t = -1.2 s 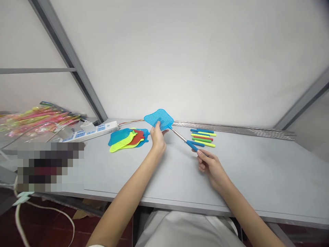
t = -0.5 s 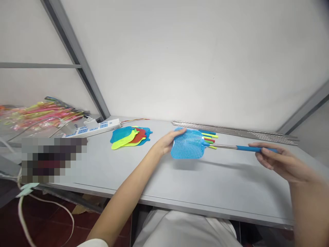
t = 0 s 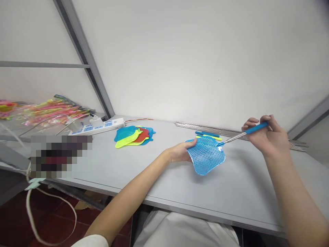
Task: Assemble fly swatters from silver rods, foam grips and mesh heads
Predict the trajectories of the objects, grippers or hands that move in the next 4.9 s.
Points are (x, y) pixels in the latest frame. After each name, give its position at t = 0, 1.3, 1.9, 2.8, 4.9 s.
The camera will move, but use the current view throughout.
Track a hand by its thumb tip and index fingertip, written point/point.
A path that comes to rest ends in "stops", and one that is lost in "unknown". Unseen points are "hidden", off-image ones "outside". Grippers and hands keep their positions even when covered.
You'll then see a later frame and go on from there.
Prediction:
blue fly swatter: (228, 141) (217, 151) (215, 152) (218, 146) hidden
right hand: (267, 118)/(270, 120) (243, 137)/(246, 146) (242, 139)/(244, 149) (248, 137)/(248, 141) unknown

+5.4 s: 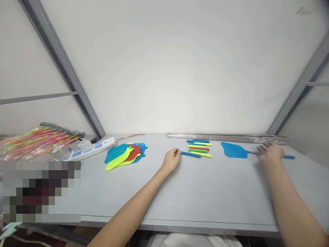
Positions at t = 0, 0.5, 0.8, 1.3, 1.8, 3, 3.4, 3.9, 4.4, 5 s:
long silver rod: hidden hidden hidden hidden (228, 127) (246, 137) (249, 140) (247, 146) stops
left hand: (180, 151)/(182, 154) (178, 140)/(179, 137) (178, 139)/(178, 138) (174, 138)/(179, 136) (172, 133)/(176, 133) (186, 174)/(185, 181) (186, 173)/(185, 180) (187, 164)/(181, 172) (187, 161)/(175, 171) (184, 160)/(182, 164)

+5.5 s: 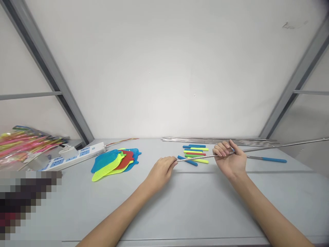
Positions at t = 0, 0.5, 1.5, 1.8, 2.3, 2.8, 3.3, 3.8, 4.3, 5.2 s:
long silver rod: (249, 150) (251, 153) (253, 146) (252, 143) (252, 138) (254, 138) (252, 136) (252, 147) (252, 157) (246, 187)
left hand: (176, 162)/(178, 167) (181, 169)/(183, 176) (189, 177)/(183, 189) (190, 178)/(184, 190) (191, 180)/(186, 192) (190, 179)/(185, 192) (183, 171)/(181, 180) (177, 163)/(174, 171) (177, 165)/(175, 174) (181, 172)/(177, 182)
right hand: (230, 142)/(232, 149) (223, 145)/(224, 157) (222, 147)/(224, 162) (220, 147)/(222, 161) (218, 147)/(221, 160) (215, 148)/(218, 161) (205, 148)/(201, 159) (200, 154)/(195, 158) (196, 163)/(189, 173) (196, 176)/(201, 187)

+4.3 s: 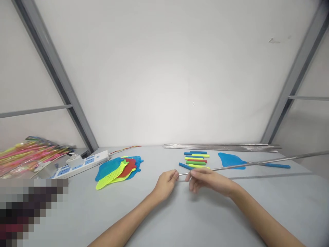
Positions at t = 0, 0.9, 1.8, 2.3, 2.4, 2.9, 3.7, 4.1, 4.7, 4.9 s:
long silver rod: (249, 164) (246, 195) (251, 202) (251, 201) (251, 201) (250, 202) (253, 201) (255, 201) (255, 201) (253, 198)
left hand: (178, 172)/(176, 182) (181, 180)/(178, 190) (185, 188)/(179, 193) (186, 189)/(180, 194) (187, 189)/(180, 195) (191, 191)/(184, 197) (186, 184)/(184, 186) (177, 180)/(172, 185) (180, 185)/(173, 193) (182, 185)/(175, 195)
right hand: (195, 171)/(189, 181) (197, 184)/(202, 196) (195, 185)/(200, 200) (195, 186)/(200, 200) (195, 186)/(200, 200) (192, 187)/(197, 201) (194, 183)/(195, 195) (195, 182)/(194, 193) (196, 188)/(197, 199) (196, 188)/(197, 200)

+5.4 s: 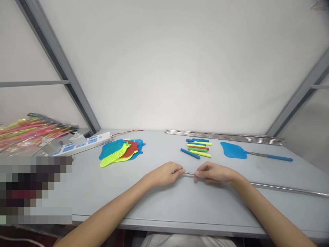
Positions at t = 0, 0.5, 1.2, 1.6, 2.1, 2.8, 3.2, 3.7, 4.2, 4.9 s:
left hand: (185, 171)/(177, 180) (186, 170)/(178, 179) (185, 172)/(180, 178) (186, 175)/(180, 181) (188, 177)/(181, 184) (190, 175)/(186, 180) (189, 177)/(181, 177) (183, 173)/(178, 176) (181, 174)/(180, 180) (186, 181)/(181, 185)
right hand: (197, 174)/(197, 184) (197, 172)/(196, 183) (196, 173)/(195, 183) (197, 175)/(197, 185) (198, 177)/(197, 188) (196, 175)/(195, 186) (196, 170)/(195, 183) (197, 170)/(196, 182) (198, 176)/(199, 187) (196, 181)/(199, 191)

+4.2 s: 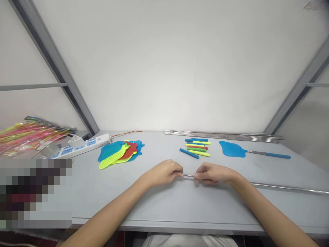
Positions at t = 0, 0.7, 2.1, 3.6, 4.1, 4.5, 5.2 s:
long silver rod: (252, 184) (250, 181) (255, 180) (250, 177) (255, 176) (239, 169) (254, 179)
left hand: (180, 174)/(180, 180) (186, 181)/(181, 185) (187, 178)/(183, 183) (192, 180)/(185, 186) (184, 169)/(179, 176) (172, 157)/(171, 163) (182, 166)/(181, 169)
right hand: (197, 176)/(199, 187) (195, 180)/(199, 191) (200, 178)/(200, 187) (196, 179)/(196, 188) (199, 167)/(199, 176) (207, 159)/(206, 169) (201, 166)/(203, 177)

